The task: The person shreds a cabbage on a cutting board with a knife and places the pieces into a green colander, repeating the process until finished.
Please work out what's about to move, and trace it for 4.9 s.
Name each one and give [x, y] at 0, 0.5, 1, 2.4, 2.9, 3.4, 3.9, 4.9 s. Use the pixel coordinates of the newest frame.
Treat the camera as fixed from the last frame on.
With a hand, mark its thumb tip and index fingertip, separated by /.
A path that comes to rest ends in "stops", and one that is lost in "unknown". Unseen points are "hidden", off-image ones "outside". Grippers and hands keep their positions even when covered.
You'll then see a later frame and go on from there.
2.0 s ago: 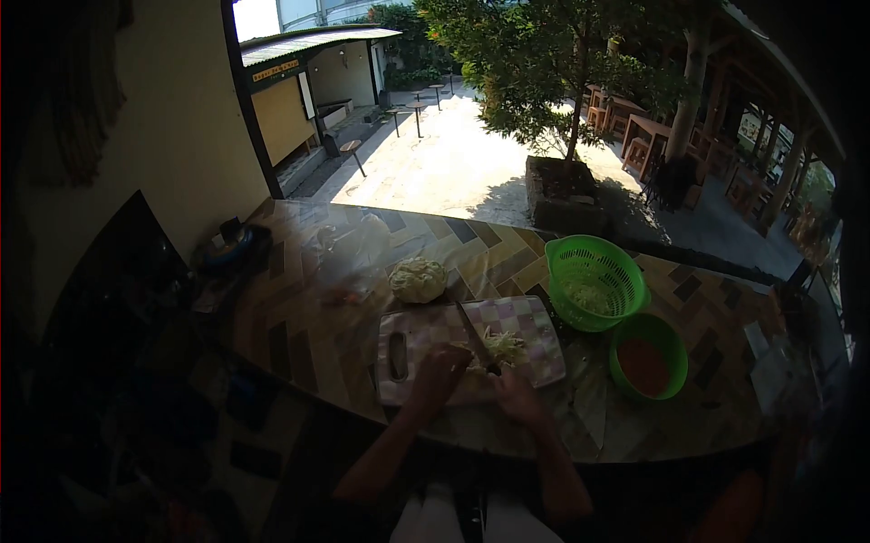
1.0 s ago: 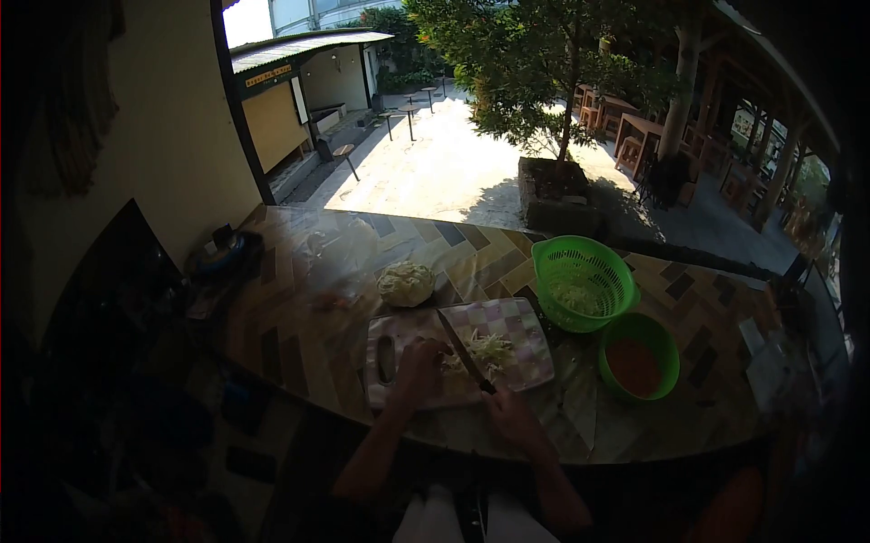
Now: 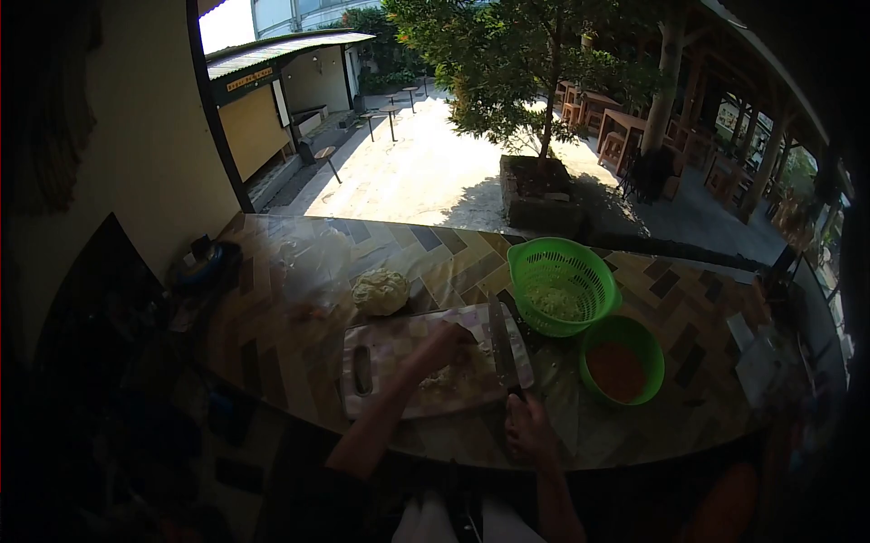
kitchen knife with black handle: [504, 350] [506, 350] [417, 378] [431, 369] [437, 364] stops
small bunch of cabbage strips: hidden [466, 334] [388, 328] [410, 369] [411, 367] [414, 366] [415, 366] [421, 364]
left hand: [469, 354]/[472, 343] [465, 334]/[465, 324] [384, 334]/[380, 321] [416, 382]/[408, 363] [402, 378]/[403, 361] [409, 378]/[404, 358] [423, 373]/[412, 353] [414, 374]/[415, 363]
right hand: [512, 396]/[508, 406] [511, 396]/[508, 403] [442, 421]/[442, 417] [446, 412]/[452, 404] [450, 407]/[456, 400] [452, 414]/[457, 406] stops

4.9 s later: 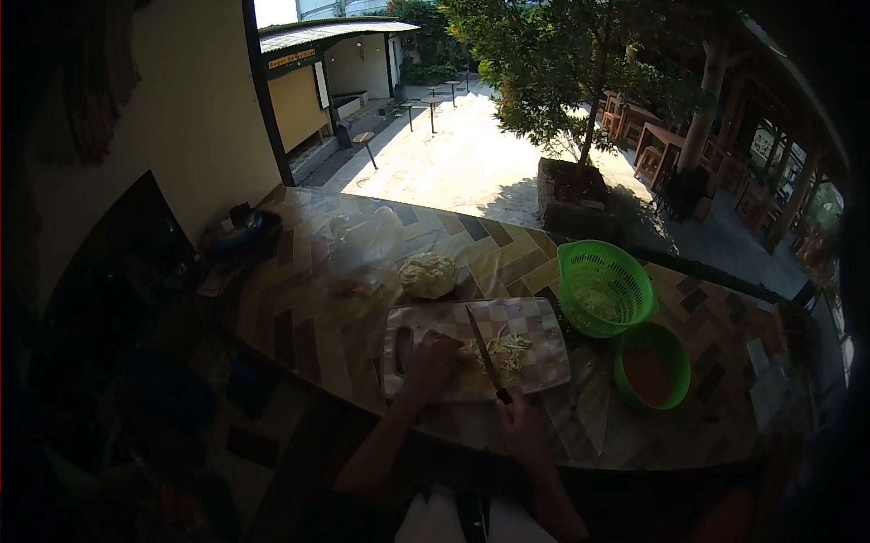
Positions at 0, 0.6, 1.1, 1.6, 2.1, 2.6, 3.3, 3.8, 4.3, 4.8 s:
kitchen knife with black handle: [485, 356] [488, 358] [478, 363] [475, 364] [471, 356] [470, 355] [468, 355] [465, 349] [463, 346] [456, 347]
right hand: [499, 404]/[504, 397] [500, 406]/[506, 397] [492, 409]/[499, 406] [487, 411]/[499, 407] [482, 396]/[491, 396] [480, 392]/[488, 389] [478, 393]/[486, 387] [478, 385]/[485, 383] [470, 381]/[480, 376] [466, 381]/[475, 376]

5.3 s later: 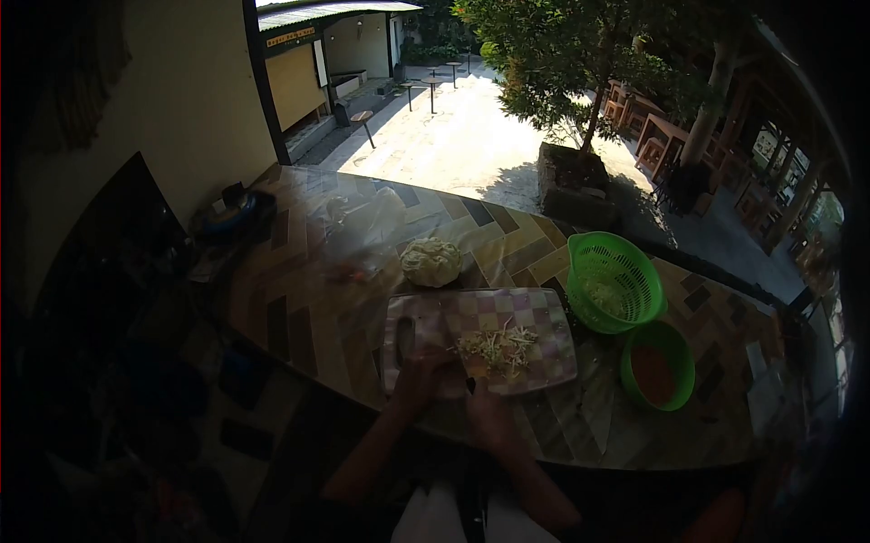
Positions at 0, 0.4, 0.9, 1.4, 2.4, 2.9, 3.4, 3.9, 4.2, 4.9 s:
right hand: [465, 392]/[475, 391] [483, 388]/[486, 379] [481, 395]/[490, 383] [471, 403]/[480, 398] [468, 380]/[477, 371] [461, 389]/[473, 386] [469, 403]/[476, 400] [460, 385]/[473, 381] [469, 393]/[477, 391] [458, 399]/[468, 393]

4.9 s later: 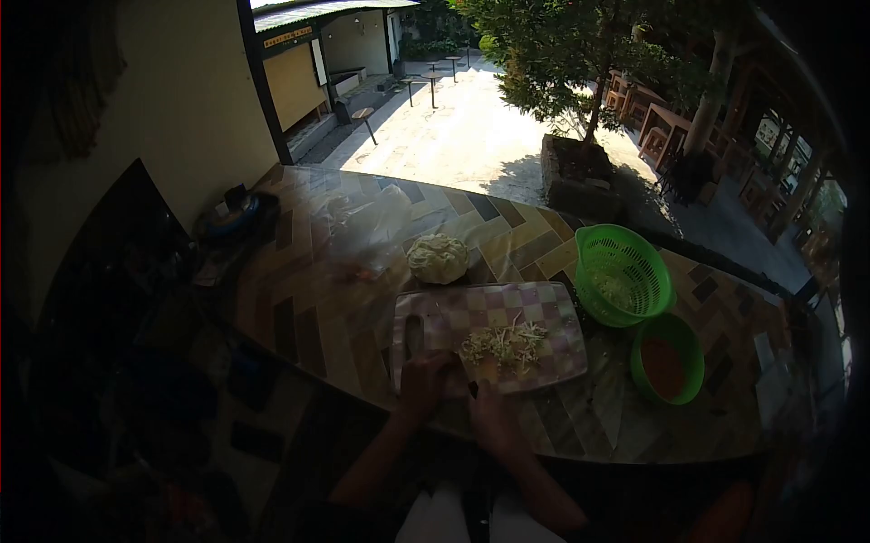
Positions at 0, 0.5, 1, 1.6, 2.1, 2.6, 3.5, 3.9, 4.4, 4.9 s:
right hand: [469, 398]/[479, 391] [475, 393]/[482, 389] [475, 388]/[482, 385] [471, 383]/[479, 379] [463, 384]/[472, 378] [461, 384]/[470, 376] [460, 396]/[469, 388] [460, 400]/[469, 383] [463, 403]/[469, 392] [472, 402]/[481, 392]

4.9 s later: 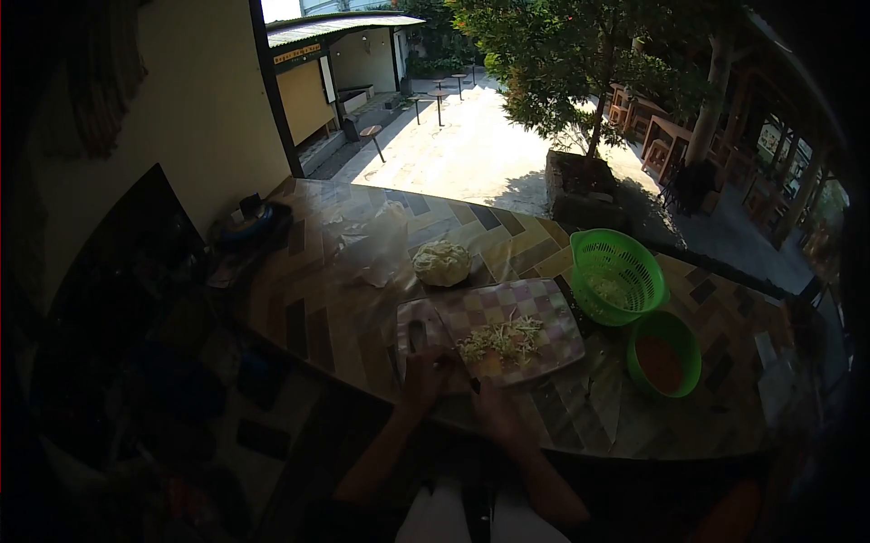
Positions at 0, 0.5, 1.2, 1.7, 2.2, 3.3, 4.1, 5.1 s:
kitchen knife with black handle: [455, 349] [465, 349] [464, 340] [471, 347] [471, 340] [487, 342] [527, 315] [539, 313]
small bunch of cabbage strips: [453, 358] [461, 356] [466, 356] [470, 357] [472, 355] [483, 342] hidden hidden
left hand: [453, 361]/[455, 355] [458, 359]/[459, 351] [466, 361]/[466, 353] [472, 363]/[471, 357] [472, 362]/[470, 354] [478, 351]/[482, 341] [503, 327]/[496, 316] [502, 320]/[505, 313]
right hand: [472, 393]/[481, 385] [483, 391]/[493, 386] [480, 380]/[488, 370] [486, 382]/[492, 376] [481, 373]/[491, 367] [498, 390]/[509, 371] [540, 363]/[540, 350] [553, 361]/[550, 349]

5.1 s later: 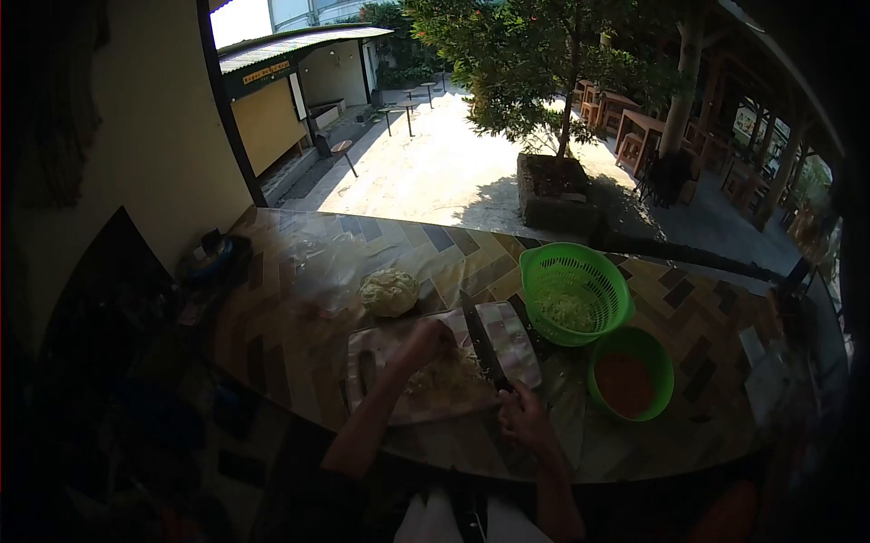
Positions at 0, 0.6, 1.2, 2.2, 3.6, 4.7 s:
kitchen knife with black handle: [483, 345] [496, 352] [506, 353] [452, 373] [430, 373] [426, 382]
pile of shredded cabbage: [458, 364] [460, 369] [455, 368] [444, 376] [459, 373] [455, 372]
left hand: [450, 350]/[454, 342] [468, 342]/[466, 336] [481, 341]/[483, 335] [397, 336]/[397, 327] [411, 378]/[411, 367] [397, 388]/[400, 377]
right hand: [498, 395]/[499, 380] [512, 402]/[510, 394] [521, 405]/[518, 396] [474, 418]/[475, 407] [451, 418]/[457, 397] [448, 423]/[455, 414]

